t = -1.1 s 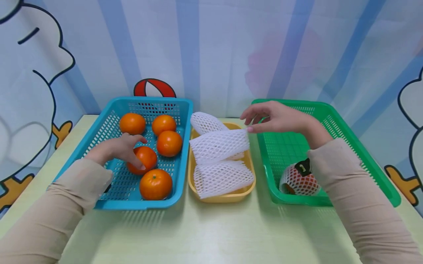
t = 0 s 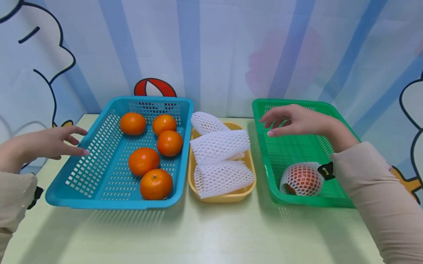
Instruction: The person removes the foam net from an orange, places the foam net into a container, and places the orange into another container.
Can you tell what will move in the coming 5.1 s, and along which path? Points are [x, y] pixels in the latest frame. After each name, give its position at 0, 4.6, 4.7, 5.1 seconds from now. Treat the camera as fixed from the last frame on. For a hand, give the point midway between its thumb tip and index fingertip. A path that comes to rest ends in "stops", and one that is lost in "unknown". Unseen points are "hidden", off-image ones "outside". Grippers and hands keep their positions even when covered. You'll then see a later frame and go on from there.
orange in white foam net: [302, 180] [286, 134] [284, 133] [280, 131]
left hand: [97, 144] [89, 163] [89, 162] [87, 157]
right hand: [260, 129] [278, 133] [276, 131] [273, 128]

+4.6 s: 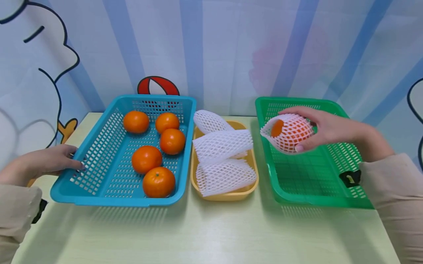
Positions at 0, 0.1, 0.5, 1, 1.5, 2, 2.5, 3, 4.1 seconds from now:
orange in white foam net: [289, 133] [288, 132] [283, 130] [278, 125] [272, 122] [266, 117] [256, 113] [248, 110] hidden
left hand: [94, 161] [93, 160] [91, 155] [93, 140] [101, 133] [117, 126] [133, 123] [148, 118] unknown
right hand: [281, 131] [280, 130] [276, 127] [272, 123] [266, 119] [259, 114] [250, 111] [242, 109] unknown

